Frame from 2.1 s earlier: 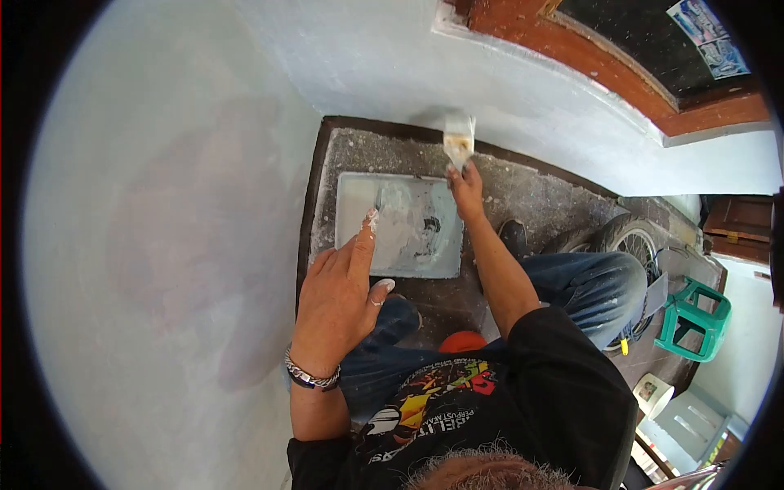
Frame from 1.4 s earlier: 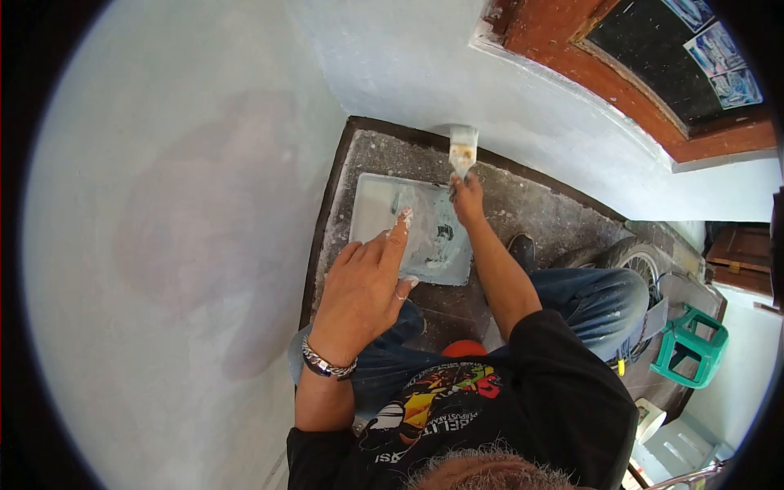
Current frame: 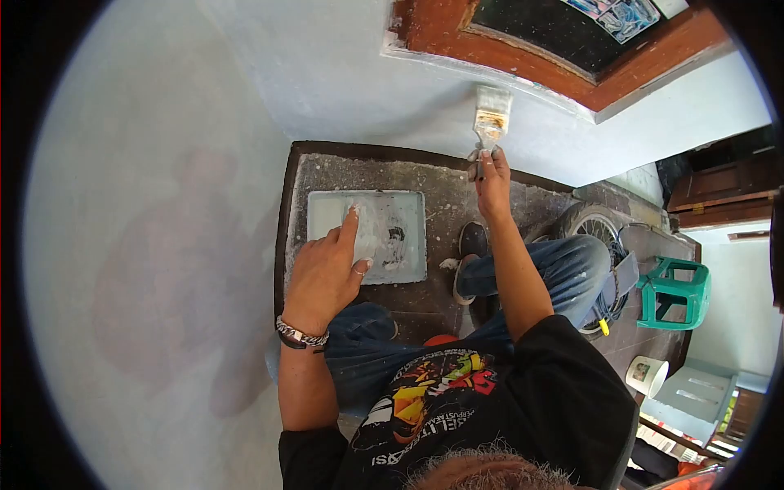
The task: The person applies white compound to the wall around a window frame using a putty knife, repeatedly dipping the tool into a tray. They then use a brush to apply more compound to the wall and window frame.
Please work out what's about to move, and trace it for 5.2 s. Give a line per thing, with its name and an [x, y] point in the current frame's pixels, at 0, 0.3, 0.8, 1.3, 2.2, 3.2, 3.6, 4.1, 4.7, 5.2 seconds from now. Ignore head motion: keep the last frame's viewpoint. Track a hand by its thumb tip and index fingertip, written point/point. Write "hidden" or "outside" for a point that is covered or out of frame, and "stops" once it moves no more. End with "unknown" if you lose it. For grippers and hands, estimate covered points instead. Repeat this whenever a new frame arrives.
paint-covered flat paintbrush: [490, 126] [459, 173] [432, 132] [348, 244] [392, 255] [408, 156] [395, 153] [391, 155] [361, 164] [361, 158]
left hand: [362, 266]/[350, 209] [367, 263]/[356, 209] [359, 265]/[345, 217] [295, 252]/[275, 212] [299, 248]/[275, 206] [313, 244]/[290, 200] [311, 249]/[288, 204] [307, 264]/[284, 215] [339, 279]/[324, 228] [338, 278]/[322, 226]
right hand: [482, 151]/[477, 149] [455, 185]/[453, 186] [428, 159]/[425, 160] [366, 251]/[363, 244] [401, 259]/[412, 262] [406, 170]/[406, 174] [392, 169]/[392, 172] [393, 173]/[391, 173] [363, 172]/[357, 175] [362, 162]/[355, 167]

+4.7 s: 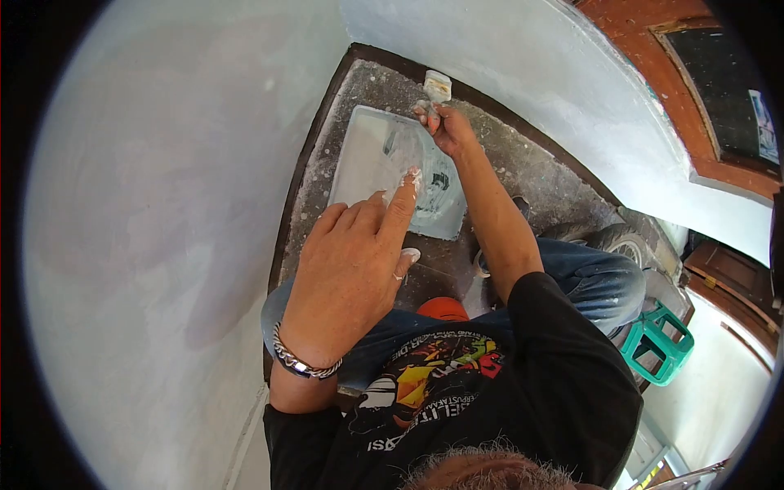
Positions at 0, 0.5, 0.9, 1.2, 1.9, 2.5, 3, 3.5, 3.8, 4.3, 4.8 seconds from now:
paint-covered flat paintbrush: [435, 93] [438, 87] [433, 96] [424, 102] [430, 85] [445, 133] [457, 105] [449, 77] [434, 73] [437, 69] [429, 74]
left hand: [403, 252]/[406, 179] [400, 249]/[403, 174] [399, 249]/[400, 174] [397, 250]/[397, 174] [399, 248]/[398, 178] [394, 314]/[385, 244] [385, 376]/[361, 326] [382, 401]/[357, 354] [381, 404]/[352, 356] [381, 392]/[349, 349] [383, 390]/[348, 345]
right hand: [435, 103]/[425, 103] [438, 92]/[426, 94] [429, 116]/[422, 113] [421, 116]/[414, 116] [429, 94]/[420, 92] [459, 123]/[440, 113] [459, 104]/[458, 99] [449, 75]/[454, 68] [430, 73]/[436, 66] [432, 69]/[434, 60] [429, 75]/[431, 67]

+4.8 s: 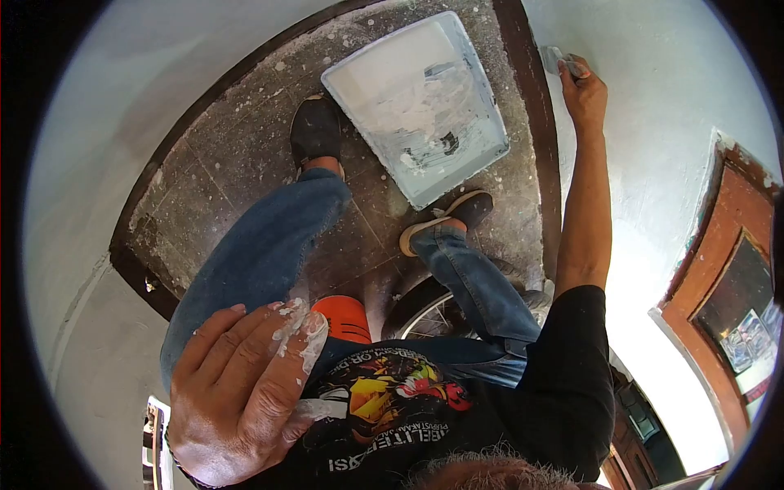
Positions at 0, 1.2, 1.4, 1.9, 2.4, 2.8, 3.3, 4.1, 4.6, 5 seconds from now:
paint-covered flat paintbrush: [561, 61] [577, 100] [583, 105] [566, 78] [562, 68] [573, 105] [578, 108] [580, 129] [572, 136] [587, 135]
left hand: [329, 419]/[301, 323] [330, 402]/[304, 309] [329, 398]/[304, 307] [327, 393]/[300, 304] [325, 391]/[301, 300] [319, 387]/[295, 299] [320, 387]/[293, 297] [327, 385]/[293, 298] [330, 388]/[297, 298] [327, 387]/[288, 301]
right hand: [563, 63]/[568, 59] [574, 102]/[580, 96] [579, 106]/[584, 102] [565, 80]/[570, 75] [563, 71]/[569, 66] [573, 110]/[577, 104] [574, 112]/[580, 107] [578, 132]/[584, 125] [568, 142]/[576, 131] [580, 142]/[588, 133]

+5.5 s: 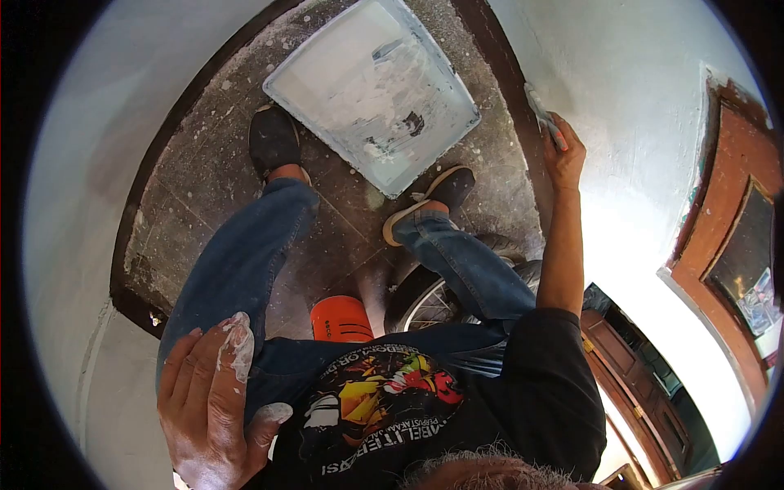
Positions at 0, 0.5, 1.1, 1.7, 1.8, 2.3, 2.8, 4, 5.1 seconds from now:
paint-covered flat paintbrush: [543, 114] [551, 114] [549, 103] [552, 129] [551, 128] [549, 128] [577, 130] [566, 148] [558, 162]
left hand: [284, 409]/[230, 333] [286, 409]/[230, 331] [275, 403]/[226, 330] [260, 389]/[219, 318] [258, 389]/[220, 317] [258, 389]/[219, 319] [256, 389]/[216, 319] [267, 392]/[222, 318] [262, 390]/[218, 323]
right hand: [544, 124]/[550, 112] [548, 120]/[556, 108] [548, 112]/[555, 100] [551, 142]/[557, 128] [551, 140]/[556, 127] [549, 138]/[556, 126] [569, 137]/[579, 126] [563, 158]/[570, 147] [554, 167]/[561, 155]

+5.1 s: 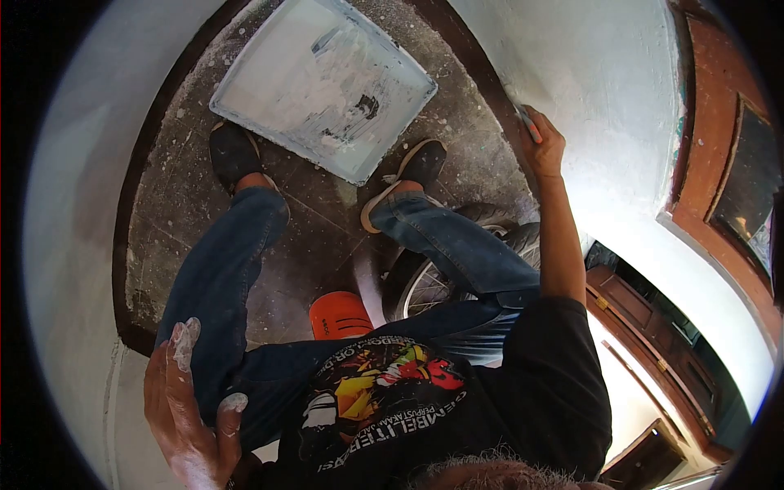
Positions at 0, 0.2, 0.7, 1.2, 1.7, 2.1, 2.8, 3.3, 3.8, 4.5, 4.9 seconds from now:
paint-covered flat paintbrush: [524, 115] [529, 99] [531, 91] [494, 64] [499, 62] [500, 30] [522, 17] [532, 33] outside [505, 44] [525, 75]
left hand: [231, 396]/[178, 337] [233, 398]/[180, 337] [226, 399]/[177, 338] [223, 397]/[176, 335] [220, 394]/[173, 333] [225, 395]/[178, 333] [221, 391]/[174, 331] [220, 396]/[166, 335] [215, 391]/[167, 335] [254, 430]/[195, 377] [253, 429]/[200, 381]
right hand: [521, 121]/[527, 107] [529, 111]/[535, 98] [529, 99]/[534, 88] [494, 79]/[500, 64] [494, 69]/[501, 55] [496, 37]/[503, 26] [508, 25]/[517, 12] [512, 33]/[524, 21] [518, 6]/outside [507, 55]/[516, 43] [525, 84]/[534, 72]

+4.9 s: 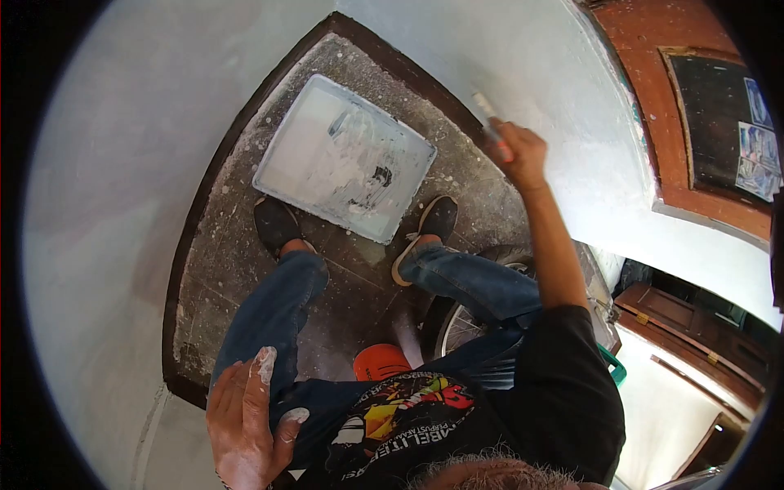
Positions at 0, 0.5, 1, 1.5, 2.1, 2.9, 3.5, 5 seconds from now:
paint-covered flat paintbrush: [491, 122] [505, 139] [375, 170] [341, 161] [357, 190] [537, 155] [548, 151] [517, 161]
left hand: [296, 412]/[260, 360] [304, 413]/[272, 361] [310, 418]/[280, 365] [308, 422]/[282, 367] [309, 419]/[280, 368] [322, 417]/[289, 366] [320, 417]/[297, 367] [311, 422]/[282, 373]
right hand: [494, 130]/[497, 118] [508, 145]/[512, 134] [391, 190]/[384, 176] [348, 156]/[346, 162] [370, 210]/[357, 194] [536, 168]/[541, 155] [533, 164]/[540, 147] [532, 181]/[528, 180]

